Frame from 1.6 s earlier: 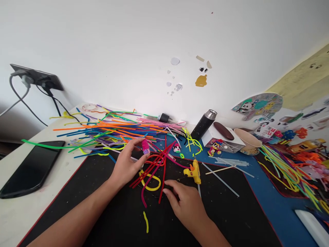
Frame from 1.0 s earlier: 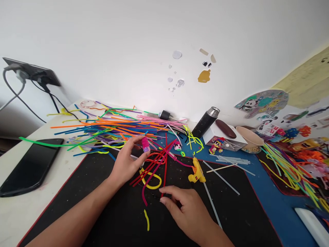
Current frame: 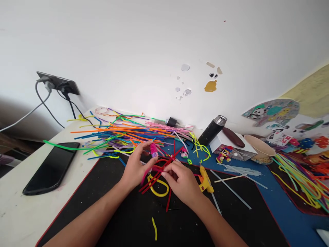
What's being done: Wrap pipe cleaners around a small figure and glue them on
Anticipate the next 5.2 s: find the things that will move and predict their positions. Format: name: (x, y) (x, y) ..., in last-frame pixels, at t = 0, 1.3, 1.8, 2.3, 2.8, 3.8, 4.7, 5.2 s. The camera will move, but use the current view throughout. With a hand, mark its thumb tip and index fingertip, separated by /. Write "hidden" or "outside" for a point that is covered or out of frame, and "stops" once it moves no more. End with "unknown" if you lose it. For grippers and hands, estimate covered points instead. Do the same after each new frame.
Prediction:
small magenta and purple pipe-cleaner figure: (154, 150) (146, 142) (149, 145) (154, 152) (156, 156) (159, 153) (163, 165) (163, 165)
dark magenta pipe cleaner: (157, 167) (163, 160) (178, 191) (162, 166) (161, 169) (183, 189) hidden hidden
left hand: (155, 156)/(153, 143) (144, 147)/(150, 140) (146, 149)/(151, 144) (153, 154)/(155, 152) (155, 159)/(158, 153) (160, 156)/(161, 152) (165, 171)/(167, 160) (164, 173)/(165, 161)
right hand: (164, 172)/(165, 176) (168, 165)/(168, 170) (165, 165)/(163, 161) (161, 168)/(159, 173) (163, 173)/(162, 174) (163, 171)/(160, 171) (158, 181)/(156, 181) (162, 180)/(160, 184)

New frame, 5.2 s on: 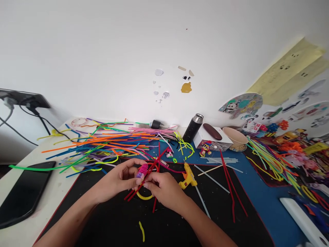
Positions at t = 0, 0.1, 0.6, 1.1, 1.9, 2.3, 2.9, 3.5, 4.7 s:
left hand: (142, 179)/(145, 166) (139, 176)/(143, 162) (142, 176)/(145, 165) (140, 176)/(143, 165) (139, 183)/(144, 167) (140, 184)/(145, 169) (140, 184)/(145, 169) (140, 186)/(147, 168) (142, 190)/(147, 168)
right hand: (145, 185)/(143, 189) (145, 183)/(144, 188) (147, 179)/(148, 184) (147, 179)/(144, 180) (144, 182)/(145, 189) (143, 182)/(145, 189) (143, 181)/(147, 189) (144, 180)/(147, 187) (143, 179)/(141, 182)

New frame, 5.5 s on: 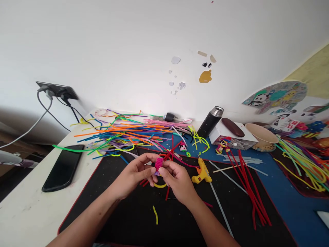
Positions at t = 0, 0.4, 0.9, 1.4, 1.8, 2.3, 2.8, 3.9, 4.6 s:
left hand: (158, 168)/(160, 161) (156, 166)/(158, 158) (155, 166)/(158, 153) (153, 164)/(157, 153) (152, 166)/(157, 154) (150, 168)/(156, 154) (152, 168)/(157, 155) (153, 169)/(159, 156) (156, 167)/(162, 157)
right hand: (159, 167)/(155, 168) (158, 167)/(153, 168) (157, 165)/(151, 167) (155, 164)/(151, 169) (155, 165)/(153, 167) (155, 167)/(153, 171) (156, 167)/(154, 175) (157, 167)/(154, 175) (161, 167)/(157, 174)

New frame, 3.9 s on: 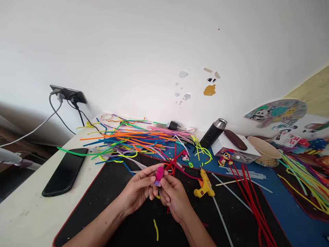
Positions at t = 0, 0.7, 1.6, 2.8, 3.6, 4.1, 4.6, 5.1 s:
small magenta and purple pipe-cleaner figure: (159, 176) (162, 175) (158, 180) (155, 183) (154, 184) (153, 185) stops
bunch of light pink pipe cleaners: (172, 132) (172, 132) (171, 134) (172, 130) (160, 148) (154, 164) (153, 166) (158, 164)
left hand: (157, 179)/(163, 165) (161, 177)/(166, 166) (163, 132)/(163, 130) (165, 132)/(159, 132) (166, 155)/(160, 158) (156, 166)/(157, 168) (156, 170)/(159, 169) (159, 171)/(157, 172)
right hand: (162, 177)/(157, 185) (165, 177)/(160, 184) (162, 182)/(155, 185) (159, 185)/(153, 187) (158, 187)/(152, 189) (156, 188)/(150, 187) (155, 188)/(149, 188) (154, 190)/(149, 191)

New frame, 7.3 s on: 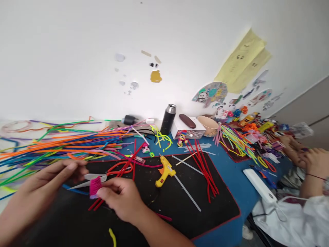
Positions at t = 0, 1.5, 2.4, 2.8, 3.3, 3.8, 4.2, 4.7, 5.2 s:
small magenta and purple pipe-cleaner figure: (95, 187) (106, 170) stops
left hand: (82, 164)/(87, 167) (103, 174)/(108, 171) (100, 178)/(108, 172) (101, 178)/(109, 171) (103, 176)/(110, 172) stops
right hand: (94, 192)/(96, 191) (107, 171)/(108, 176) (107, 172)/(110, 177) (107, 172)/(111, 178) (108, 171)/(112, 178) (110, 169)/(114, 178) (110, 169)/(114, 178) (109, 169)/(112, 178) (109, 171)/(111, 179)

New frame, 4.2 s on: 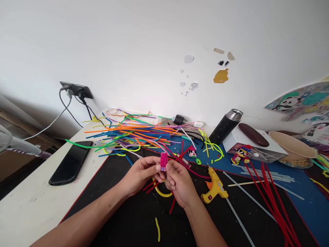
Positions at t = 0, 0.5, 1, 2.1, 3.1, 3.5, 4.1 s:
small magenta and purple pipe-cleaner figure: (163, 161) (163, 162) (163, 162) (159, 161) (155, 160) (156, 161) (160, 162)
left hand: (163, 167)/(166, 166) (162, 167)/(165, 165) (162, 167)/(165, 165) (162, 167)/(167, 153) (158, 168)/(162, 152) (157, 171)/(161, 152) (160, 173)/(162, 153)
right hand: (168, 163)/(166, 171) (167, 163)/(165, 171) (167, 164)/(164, 172) (164, 162)/(162, 168) (160, 161)/(162, 170) (160, 161)/(162, 171) (162, 162)/(157, 172)

